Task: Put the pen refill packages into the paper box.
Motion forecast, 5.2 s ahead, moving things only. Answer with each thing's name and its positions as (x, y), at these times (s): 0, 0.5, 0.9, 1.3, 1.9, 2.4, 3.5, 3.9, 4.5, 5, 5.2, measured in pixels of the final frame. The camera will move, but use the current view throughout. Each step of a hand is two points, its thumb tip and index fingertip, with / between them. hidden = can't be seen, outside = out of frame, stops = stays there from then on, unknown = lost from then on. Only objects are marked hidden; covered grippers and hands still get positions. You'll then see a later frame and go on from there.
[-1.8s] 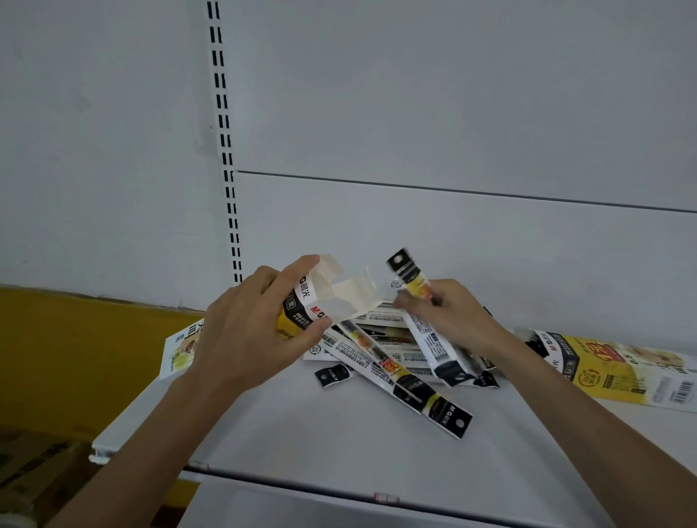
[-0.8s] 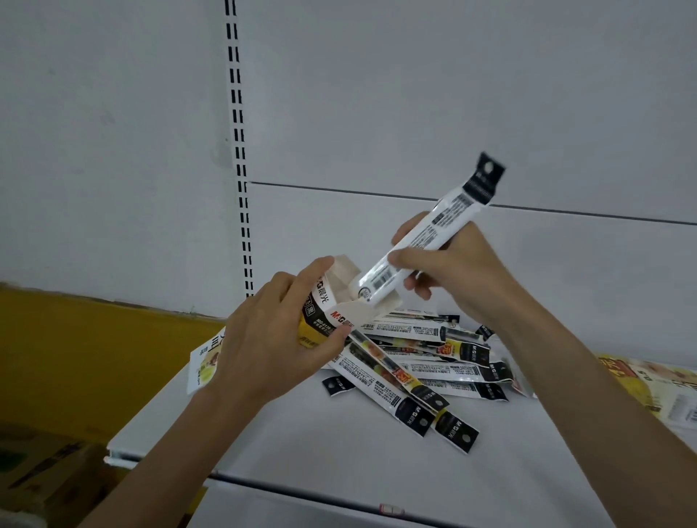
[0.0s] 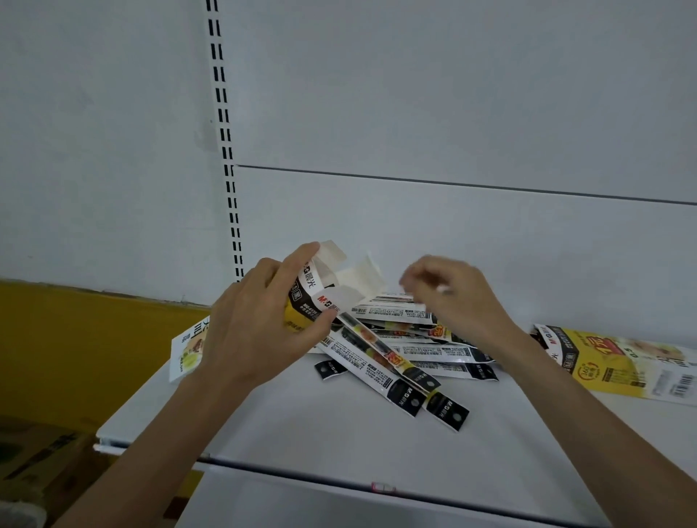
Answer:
yellow and white paper box: (270, 310) (267, 313) (279, 325) (278, 325) (266, 324) (261, 320) (255, 324) (258, 327) (272, 316) (274, 299) (264, 307)
pair of pen refill packages: (397, 365) (406, 357) (405, 380) (401, 374) (405, 365) (494, 261) (328, 299) (329, 308) hidden hidden hidden
pair of pen refill packages: (368, 368) (368, 368) (368, 368) (368, 368) (368, 368) (368, 368) (368, 368) (368, 368) (391, 370) (451, 262) (418, 321)
left hand: (335, 310)/(312, 245) (331, 309)/(310, 247) (344, 325)/(327, 264) (344, 326)/(327, 265) (331, 323)/(315, 261) (325, 322)/(302, 256) (325, 323)/(305, 259) (330, 326)/(312, 265) (337, 313)/(316, 253) (334, 289)/(306, 231) (328, 299)/(301, 239)
right hand: (400, 279)/(395, 284) (402, 366)/(385, 337) (391, 391)/(381, 350) (392, 373)/(381, 318) (393, 354)/(380, 361) (463, 241)/(457, 249) (340, 291)/(329, 279) (342, 314)/(332, 303) (388, 362)/(351, 347) (437, 261)/(441, 270) (389, 330)/(406, 317)

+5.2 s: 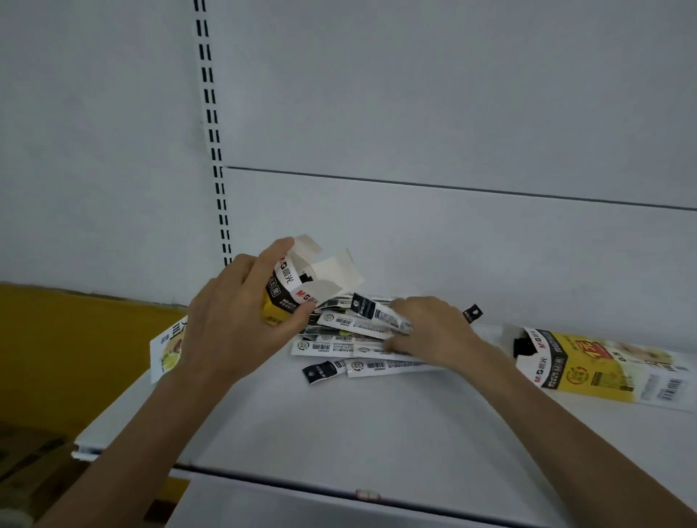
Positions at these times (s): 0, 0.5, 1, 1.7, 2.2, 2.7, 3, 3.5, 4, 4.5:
yellow and white paper box: (248, 311) (246, 317) (267, 322) (270, 332) (271, 325) (279, 295) (265, 297) (275, 312) (260, 310) (259, 315)
pair of pen refill packages: (405, 326) (434, 304) (464, 219) (378, 265) (345, 294) (315, 254) (288, 236) hidden hidden hidden
pair of pen refill packages: hidden hidden hidden hidden hidden (390, 343) (410, 342) (403, 348) (399, 275) (389, 129)
left hand: (313, 303)/(287, 242) (311, 312)/(287, 249) (337, 320)/(314, 253) (349, 331)/(330, 263) (345, 320)/(310, 279) (311, 307)/(271, 261) (305, 289)/(249, 253) (300, 293)/(230, 218) (283, 259)/(259, 218) (279, 254)/(277, 251)
right hand: (378, 334)/(395, 321) (406, 304)/(386, 302) (451, 183)/(437, 205) (356, 270)/(372, 250) (364, 276)/(360, 275) (422, 347)/(406, 336) (436, 318)/(410, 321) (363, 346)/(377, 315) (371, 255)/(381, 262) (386, 98)/(402, 99)

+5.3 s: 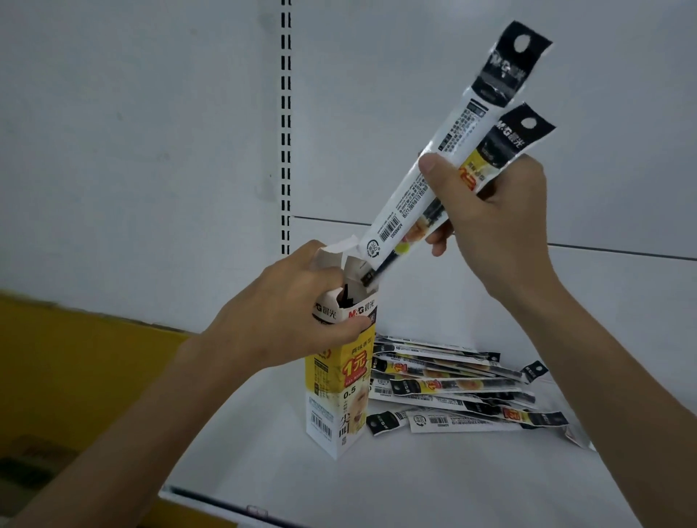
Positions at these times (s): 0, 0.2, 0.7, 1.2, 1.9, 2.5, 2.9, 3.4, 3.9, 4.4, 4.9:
pair of pen refill packages: (449, 174) (452, 193) (419, 189) (364, 262) hidden hidden hidden hidden hidden hidden hidden
pair of pen refill packages: hidden hidden hidden hidden (451, 383) (437, 375) (434, 361) (479, 207) (409, 192) (347, 262) (362, 274)
left hand: (377, 323)/(347, 305) (375, 322)/(359, 273) (370, 315)/(348, 271) (367, 315)/(345, 273) (361, 303)/(343, 272) (344, 314)/(334, 285) (351, 310)/(354, 275) (352, 315)/(347, 293) (352, 320)/(344, 290) (357, 311)/(349, 270) (365, 316)/(351, 236)
right hand: (426, 154)/(422, 175) (433, 173)/(437, 151) (387, 171)/(410, 181) (348, 278)/(352, 269) (457, 390)/(429, 372) (434, 381)/(422, 363) (436, 362)/(428, 353) (462, 212)/(458, 213) (403, 194)/(389, 179) (362, 258)/(354, 230) (366, 270)/(357, 256)

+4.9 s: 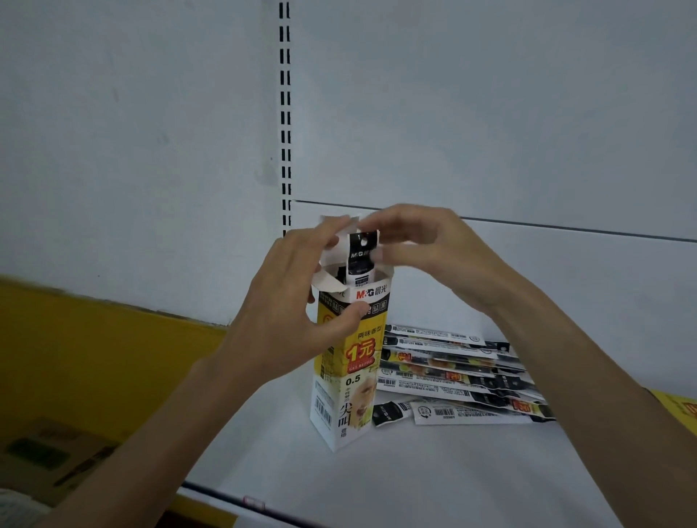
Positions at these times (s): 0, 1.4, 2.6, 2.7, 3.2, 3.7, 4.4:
pair of pen refill packages: hidden (439, 347) (508, 130) (475, 140) (378, 245) (374, 268) hidden
left hand: (365, 303)/(351, 217) (363, 294)/(354, 275) (363, 295)/(366, 270) (363, 296)/(361, 280) (365, 295)/(363, 272) (370, 292)/(372, 253) (372, 291)/(372, 261)
right hand: (368, 255)/(358, 240) (416, 351)/(424, 348) (469, 125)/(450, 170) (432, 140)/(424, 176) (355, 220)/(362, 214) (366, 240)/(365, 270) (425, 368)/(416, 355)

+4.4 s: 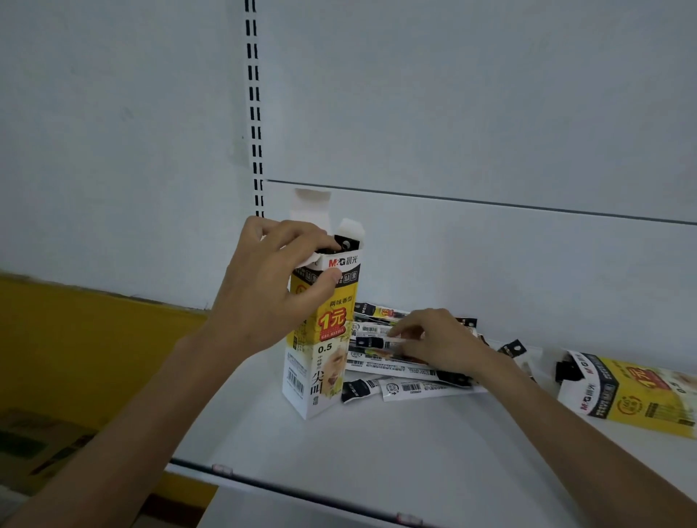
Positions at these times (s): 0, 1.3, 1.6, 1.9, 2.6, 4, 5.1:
pair of pen refill packages: (408, 340) (419, 240) (423, 216) (421, 150) (409, 142) (331, 242) (331, 242)
pair of pen refill packages: hidden (381, 331) (380, 412) (380, 412) (380, 412) (380, 412) (411, 367)
left hand: (334, 263)/(337, 236) (332, 272)/(334, 243) (335, 270)/(344, 226) (334, 268)/(339, 251) (329, 271)/(338, 249) (320, 292)/(332, 243) (334, 311)/(320, 244)
right hand: (395, 343)/(386, 330) (413, 225)/(402, 233) (410, 197)/(396, 198) (405, 132)/(400, 135) (367, 140)/(377, 175) (358, 235)/(345, 218) (402, 363)/(380, 343)

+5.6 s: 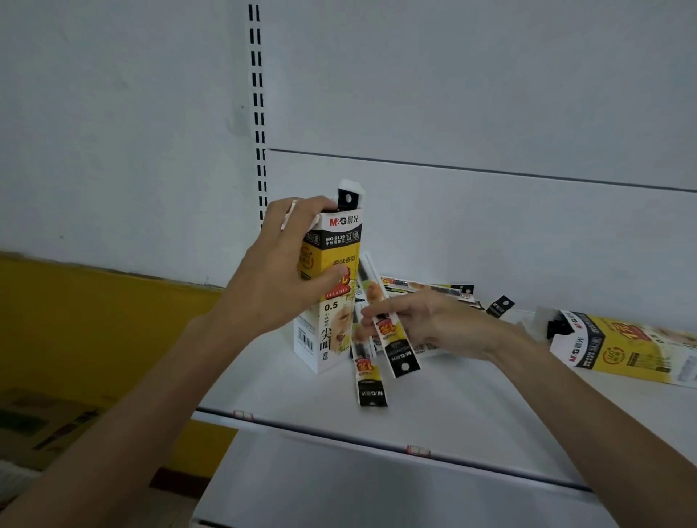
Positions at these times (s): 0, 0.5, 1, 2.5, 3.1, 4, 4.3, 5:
pair of pen refill packages: (378, 332) (372, 327) (446, 243) (341, 163) hidden hidden hidden hidden
pair of pen refill packages: hidden hidden hidden hidden hidden (402, 328) (406, 324) (394, 238)
left hand: (344, 264)/(335, 200) (335, 267)/(327, 199) (335, 238)/(337, 190) (328, 237)/(330, 200) (343, 239)/(318, 195) (316, 236)/(305, 202) (321, 238)/(311, 203) (323, 238)/(312, 203)
right hand: (403, 343)/(361, 319) (387, 349)/(356, 338) (429, 224)/(429, 232) (326, 162)/(329, 138) (306, 200)/(304, 231) (375, 319)/(392, 320) (376, 313)/(360, 298) (387, 254)/(373, 229)

